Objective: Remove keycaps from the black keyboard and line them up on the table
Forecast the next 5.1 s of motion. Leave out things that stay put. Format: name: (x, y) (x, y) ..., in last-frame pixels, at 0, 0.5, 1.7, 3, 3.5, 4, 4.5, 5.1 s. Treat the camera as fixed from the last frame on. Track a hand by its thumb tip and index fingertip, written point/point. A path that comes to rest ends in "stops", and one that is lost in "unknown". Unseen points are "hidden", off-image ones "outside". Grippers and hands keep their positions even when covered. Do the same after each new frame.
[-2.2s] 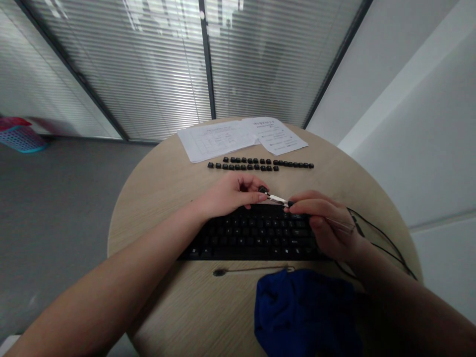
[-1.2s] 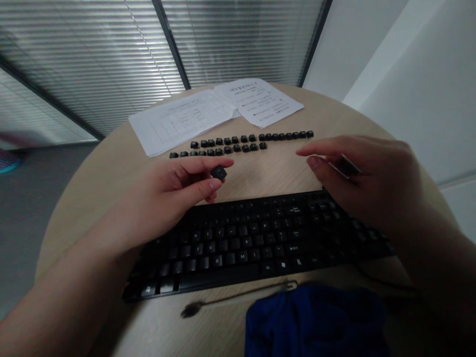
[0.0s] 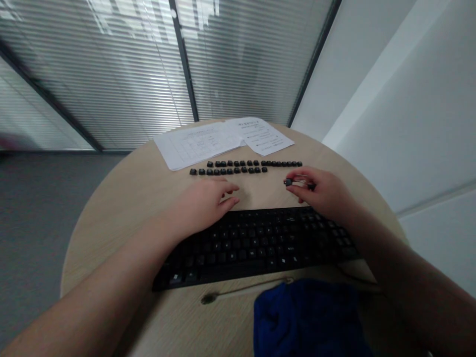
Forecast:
keycap puller: (309, 184) hidden hidden (295, 211) (294, 209) (291, 214) (297, 211) (322, 199)
black keycap: (288, 182) (273, 168) stops
left hand: (239, 198)/(239, 193) (236, 219)/(242, 218) stops
right hand: (288, 188)/(284, 181) (275, 172)/(272, 170) (292, 149)/(286, 162) (289, 203)/(291, 216) (282, 214)/(286, 221) (279, 221)/(282, 224) (285, 211)/(287, 220) (305, 193)/(306, 205)

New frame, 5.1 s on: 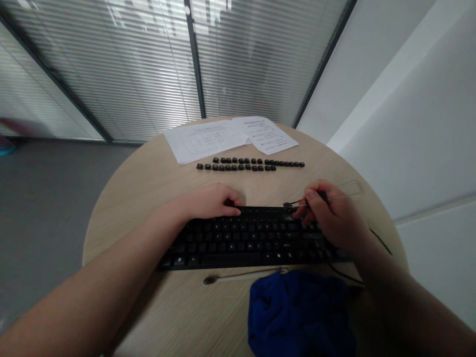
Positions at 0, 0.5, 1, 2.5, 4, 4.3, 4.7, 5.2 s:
keycap puller: (318, 197) (295, 217) (291, 215) (291, 208) (329, 192) (311, 205) (309, 207) (303, 210)
black keycap: (287, 205) (261, 208) (259, 201) (273, 204) (280, 168) stops
left hand: (238, 213)/(241, 213) (264, 219)/(271, 212) (263, 208)/(262, 205) (260, 206)/(265, 191) (236, 197)/(232, 203) (234, 197)/(229, 203) (234, 199)/(229, 204) (239, 207)/(234, 210)
right hand: (303, 191)/(304, 203) (301, 218)/(281, 221) (304, 230)/(282, 224) (276, 209)/(269, 204) (340, 167)/(313, 183) (307, 199)/(308, 208) (301, 203)/(302, 211) (298, 201)/(300, 215)

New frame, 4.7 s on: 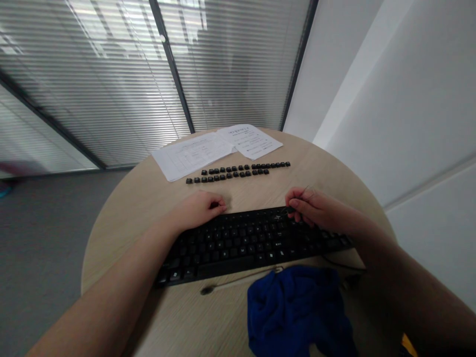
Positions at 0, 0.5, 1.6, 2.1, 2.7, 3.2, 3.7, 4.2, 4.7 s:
keycap puller: (295, 206) (288, 209) (286, 210) (292, 211) (292, 207) (309, 197) (280, 224) (273, 228) (273, 228)
wide black keycap: hidden hidden hidden hidden hidden (283, 205) (248, 216) (247, 214) (242, 202)
left hand: (225, 208)/(222, 214) (230, 215)/(226, 219) (232, 225)/(232, 218) (233, 228)/(233, 219) (234, 228)/(233, 221) (233, 228)/(232, 222) (252, 234)/(261, 211) (251, 230)/(256, 215) (244, 213)/(246, 199)
right hand: (286, 203)/(289, 211) (282, 202)/(287, 215) (276, 214)/(281, 220) (287, 219)/(286, 221) (282, 211)/(287, 219) (302, 182)/(305, 199) (284, 234)/(274, 237) (277, 240)/(273, 244) (280, 243)/(271, 245)

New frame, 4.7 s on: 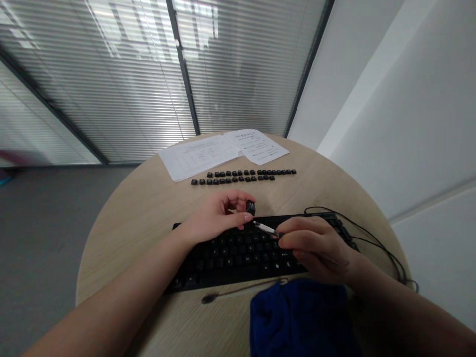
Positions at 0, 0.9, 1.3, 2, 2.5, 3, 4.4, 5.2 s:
keycap puller: (284, 237) (274, 225) hidden hidden (329, 198) (316, 181) (305, 211) (299, 214)
wide black keycap: (251, 207) (260, 228) (282, 176) stops
left hand: (252, 219)/(255, 205) (253, 238)/(268, 209) (237, 229)/(243, 220) (234, 230)/(241, 224) (234, 228)/(245, 216) (234, 265)/(255, 229) (222, 222)/(225, 218) (223, 223)/(225, 218)
right hand: (292, 253)/(282, 255) (273, 224)/(264, 219) (286, 179)/(283, 177) (289, 170)/(287, 167) (330, 177)/(316, 196) (312, 186)/(309, 181) (302, 208)/(298, 215) (294, 208)/(294, 220)

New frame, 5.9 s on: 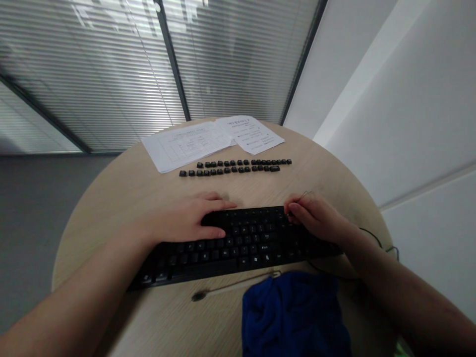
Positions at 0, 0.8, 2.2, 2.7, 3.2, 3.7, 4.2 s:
keycap puller: (292, 209) (303, 208) (282, 241) hidden hidden hidden hidden
black keycap: hidden hidden (246, 220) (251, 235) (277, 216) (285, 169) (280, 168)
left hand: (223, 232)/(236, 207) (226, 252)/(241, 222) (250, 231)/(252, 227) (253, 249)/(262, 242) (251, 235)/(258, 227) (198, 181)/(200, 184) (205, 187)/(209, 183)
right hand: (287, 208)/(288, 218) (298, 196)/(300, 215) (306, 269)/(279, 259) (289, 245)/(267, 238) (285, 219)/(275, 212) (286, 173)/(282, 170) (282, 171)/(277, 168)

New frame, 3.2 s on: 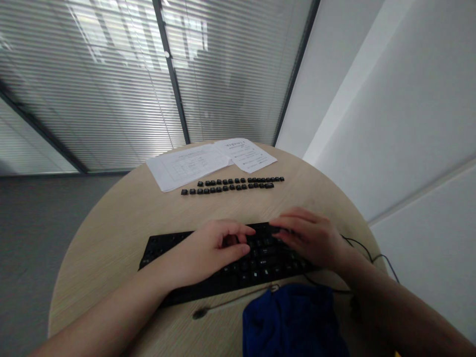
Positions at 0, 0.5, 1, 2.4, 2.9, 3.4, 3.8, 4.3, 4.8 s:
keycap puller: hidden hidden hidden (316, 197) (298, 218) (295, 220) stops
black keycap: (274, 229) (280, 186) stops
left hand: (251, 246)/(257, 239) (201, 198)/(203, 202) (207, 204)/(211, 200) (210, 206)/(202, 215) (211, 207)/(201, 217) (215, 215)/(206, 224) (228, 265)/(241, 235) stops
right hand: (280, 231)/(272, 225) (281, 190)/(277, 187) (278, 188)/(273, 185) (315, 204)/(305, 193) (293, 215)/(293, 220) (291, 215)/(290, 223) (290, 215)/(289, 222) (288, 216)/(286, 224) (287, 222)/(289, 230)

